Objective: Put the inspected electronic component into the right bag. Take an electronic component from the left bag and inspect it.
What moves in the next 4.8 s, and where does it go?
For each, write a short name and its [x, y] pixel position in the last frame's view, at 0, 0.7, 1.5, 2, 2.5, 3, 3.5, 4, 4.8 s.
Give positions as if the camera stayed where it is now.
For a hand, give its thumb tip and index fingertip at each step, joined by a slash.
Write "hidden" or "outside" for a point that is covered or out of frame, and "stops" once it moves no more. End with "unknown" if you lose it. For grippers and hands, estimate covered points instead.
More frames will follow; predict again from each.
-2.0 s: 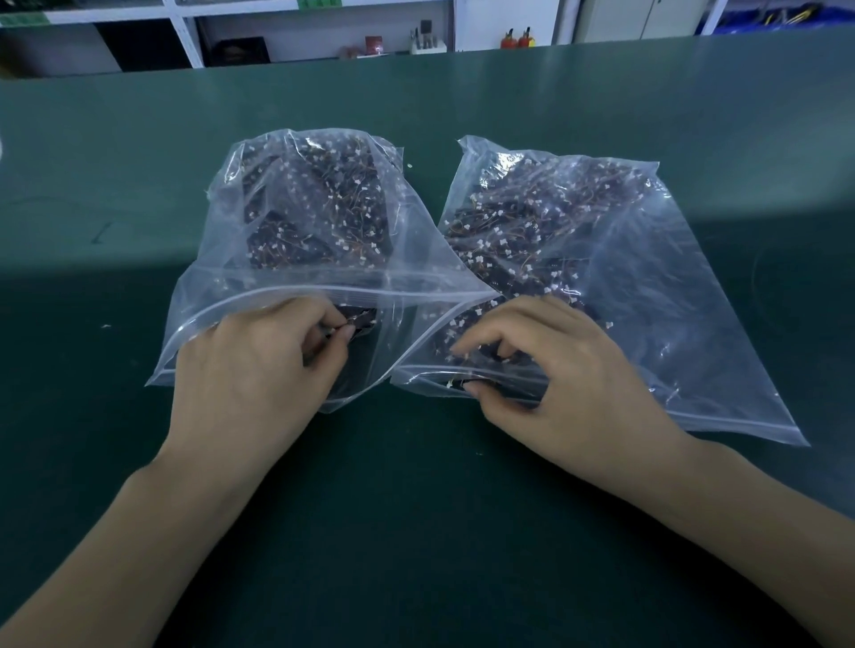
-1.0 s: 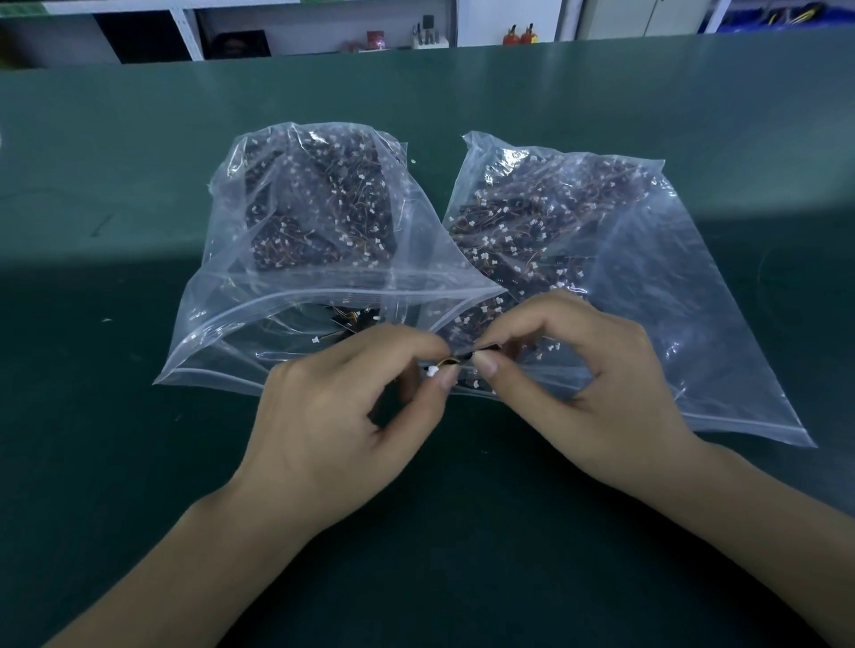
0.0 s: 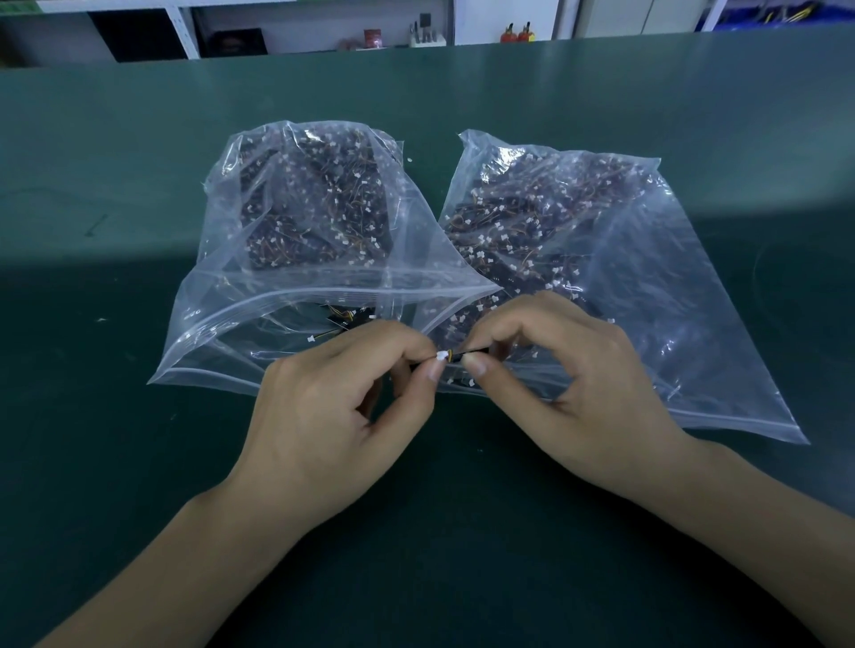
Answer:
small black wired component: [452, 355] [451, 350] [458, 359] [468, 361] hidden hidden hidden hidden hidden
small black wired component: hidden hidden hidden hidden hidden [359, 322] [444, 351] [457, 365] [456, 361]
left hand: [425, 357]/[423, 374] [424, 352]/[424, 359] [422, 348]/[425, 355] [433, 377]/[440, 374] [356, 325]/[337, 321] [347, 320]/[343, 325] [418, 350]/[425, 354] [433, 361]/[434, 368] [421, 358]/[421, 373]
right hand: [475, 358]/[473, 358] [476, 356]/[478, 354] [511, 345]/[489, 331] [498, 354]/[477, 344] [494, 359]/[476, 354] [493, 363]/[474, 354] [468, 359]/[462, 327] [472, 356]/[467, 360] [474, 359]/[470, 364]

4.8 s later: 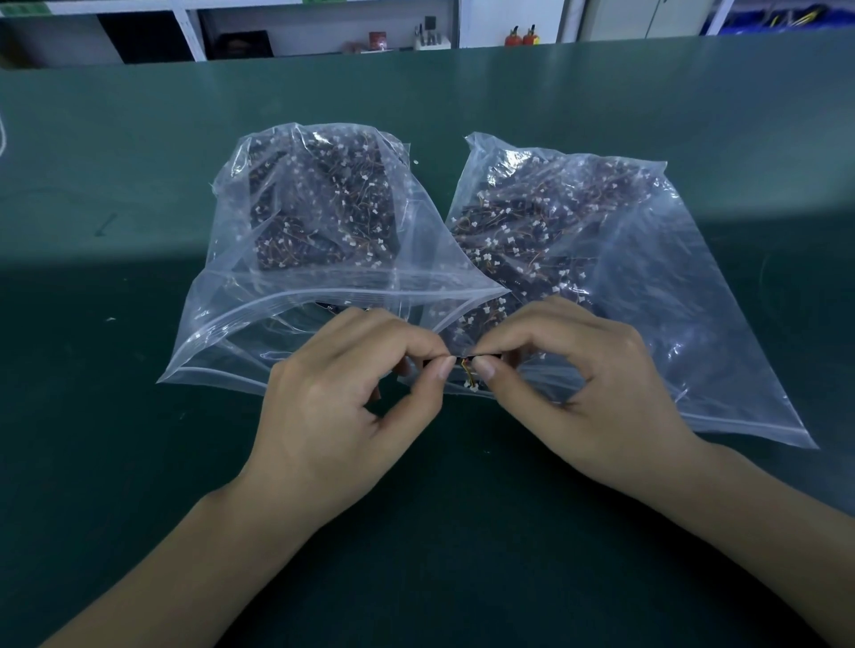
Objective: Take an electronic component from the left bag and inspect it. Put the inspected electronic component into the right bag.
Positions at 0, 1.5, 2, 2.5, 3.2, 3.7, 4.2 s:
small black wired component: hidden hidden hidden hidden hidden [356, 341] [458, 367]
left hand: [430, 359]/[430, 374] [430, 344]/[435, 354] [406, 366]/[395, 390] [352, 332]/[352, 310] [384, 350]/[345, 356] [362, 344]/[350, 348] [444, 365]/[440, 364]
right hand: [483, 360]/[479, 365] [515, 338]/[491, 321] [510, 351]/[485, 340] [497, 377]/[479, 337] [488, 378]/[472, 346] [492, 364]/[476, 343] [483, 351]/[477, 348]

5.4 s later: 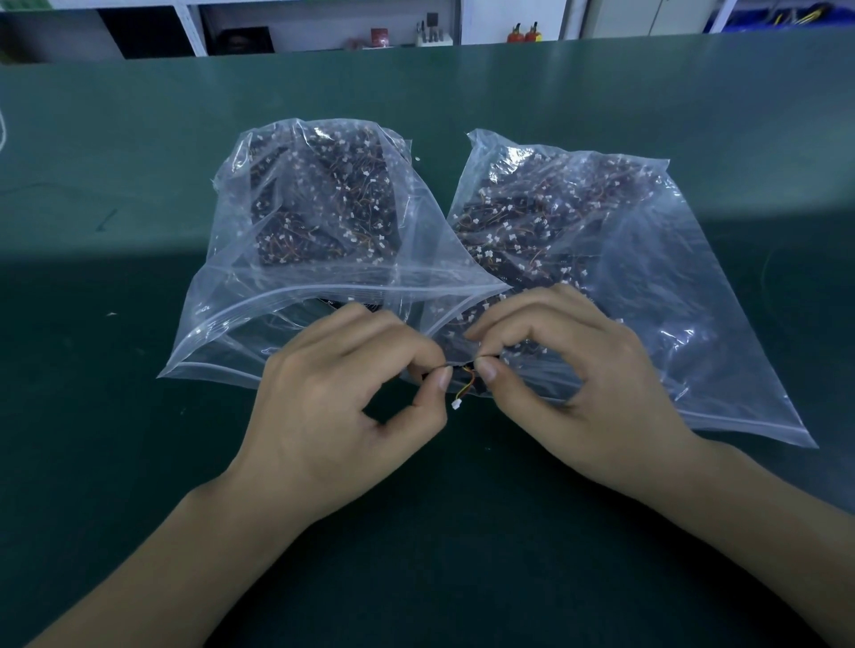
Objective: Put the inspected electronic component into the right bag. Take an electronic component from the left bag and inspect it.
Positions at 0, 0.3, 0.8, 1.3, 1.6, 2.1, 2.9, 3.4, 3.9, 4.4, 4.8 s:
small black wired component: [462, 371] [461, 369] [450, 349] [462, 358] [471, 362] hidden hidden hidden hidden hidden hidden
small black wired component: hidden hidden hidden hidden hidden hidden [363, 320] [410, 328] [458, 354] stops
small black wired component: hidden hidden hidden hidden hidden hidden [366, 315] [414, 324] [465, 352] [471, 352] [473, 350]
left hand: [429, 361]/[421, 383] [428, 364]/[419, 383] [416, 345]/[422, 344] [424, 341]/[421, 363] [437, 354]/[442, 362] [384, 319]/[370, 344] [346, 336]/[342, 338] [393, 329]/[389, 338] [434, 351]/[431, 354] [440, 352]/[437, 352] [437, 350]/[428, 359]
right hand: [485, 361]/[486, 362] [482, 364]/[485, 366] [491, 381]/[479, 344] [509, 344]/[497, 334] [509, 343]/[496, 333] [507, 348]/[492, 334] [476, 378]/[483, 336] [490, 345]/[480, 310] [484, 355]/[485, 341] [484, 353]/[491, 351] [483, 350]/[490, 347]

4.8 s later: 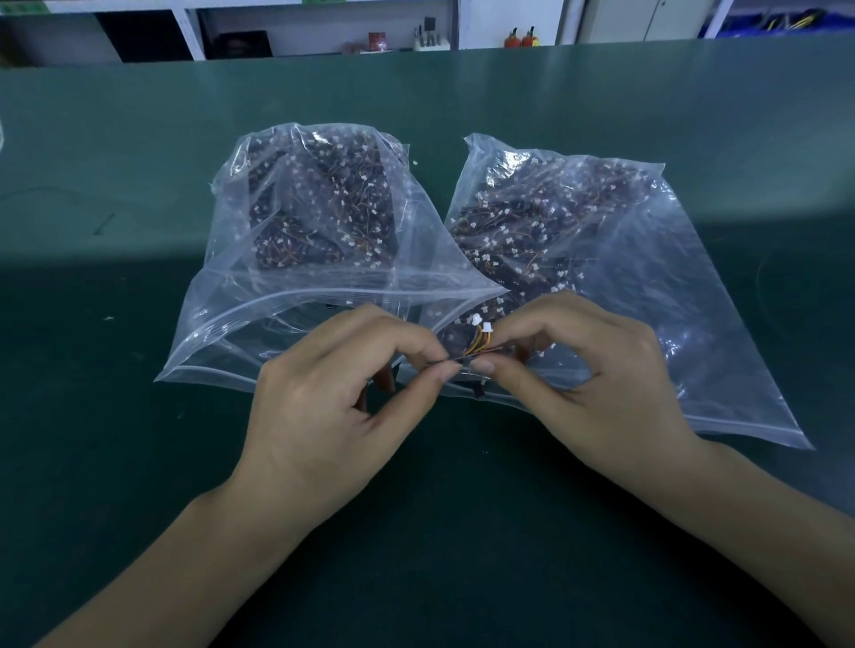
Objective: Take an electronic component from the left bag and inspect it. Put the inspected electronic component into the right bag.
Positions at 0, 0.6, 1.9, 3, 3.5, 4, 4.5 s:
small black wired component: [462, 359] [461, 362] [454, 374] [462, 363] [460, 400] [441, 372] [467, 376]
small black wired component: [470, 354] [469, 358] [460, 370] [493, 341] [496, 314] stops
left hand: [435, 354]/[426, 363] [440, 357]/[427, 369] [432, 377]/[420, 389] [436, 371]/[425, 382] [449, 395]/[441, 404] [425, 363]/[425, 367] [439, 365]/[436, 374]
right hand: [481, 354]/[488, 352] [481, 358]/[488, 358] [510, 357]/[500, 348] [477, 367]/[470, 312] [498, 330]/[492, 299] [501, 334]/[492, 308] [499, 335]/[490, 310]

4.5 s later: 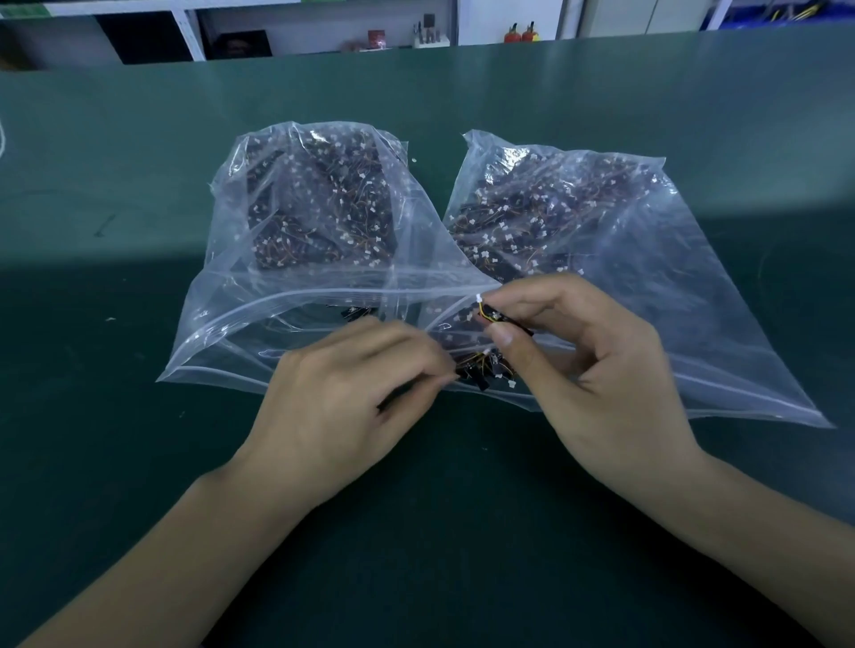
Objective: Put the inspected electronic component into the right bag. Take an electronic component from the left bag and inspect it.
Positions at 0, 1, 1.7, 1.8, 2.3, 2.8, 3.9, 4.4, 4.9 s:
small black wired component: [494, 314] [462, 350] [453, 353] [451, 356] [455, 355] [460, 355] [443, 377] [478, 368] hidden
left hand: [437, 361]/[434, 371] [452, 379]/[442, 348] [434, 356]/[428, 356] [434, 358]/[428, 364] [430, 360]/[427, 370] [433, 367]/[430, 374] [436, 382]/[436, 388] [455, 363]/[451, 373] [390, 325]/[369, 351]
right hand: [497, 331]/[488, 306] [480, 359]/[472, 333] [479, 358]/[468, 347] [476, 360]/[467, 349] [481, 352]/[474, 353] [481, 352]/[474, 353] [508, 347]/[495, 336] [500, 353]/[493, 344] [491, 373]/[484, 367]

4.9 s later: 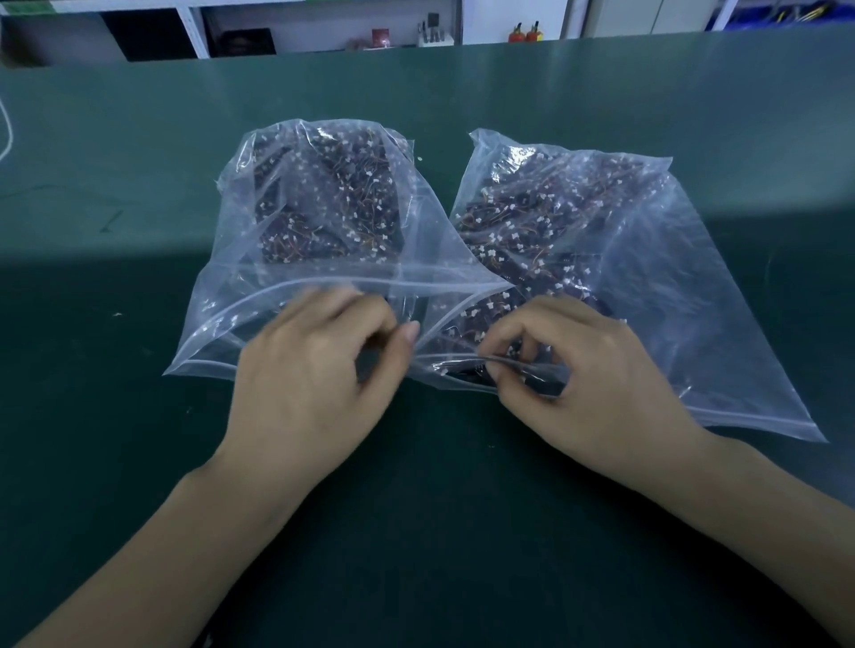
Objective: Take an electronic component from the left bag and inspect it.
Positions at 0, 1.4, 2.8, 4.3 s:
left hand: [398, 322]/[376, 348] [446, 354]/[451, 314] [434, 359]/[425, 374] [431, 354]/[434, 368]
right hand: [498, 371]/[491, 365] [490, 352]/[483, 343] [490, 355]/[479, 354] [510, 350]/[499, 336]

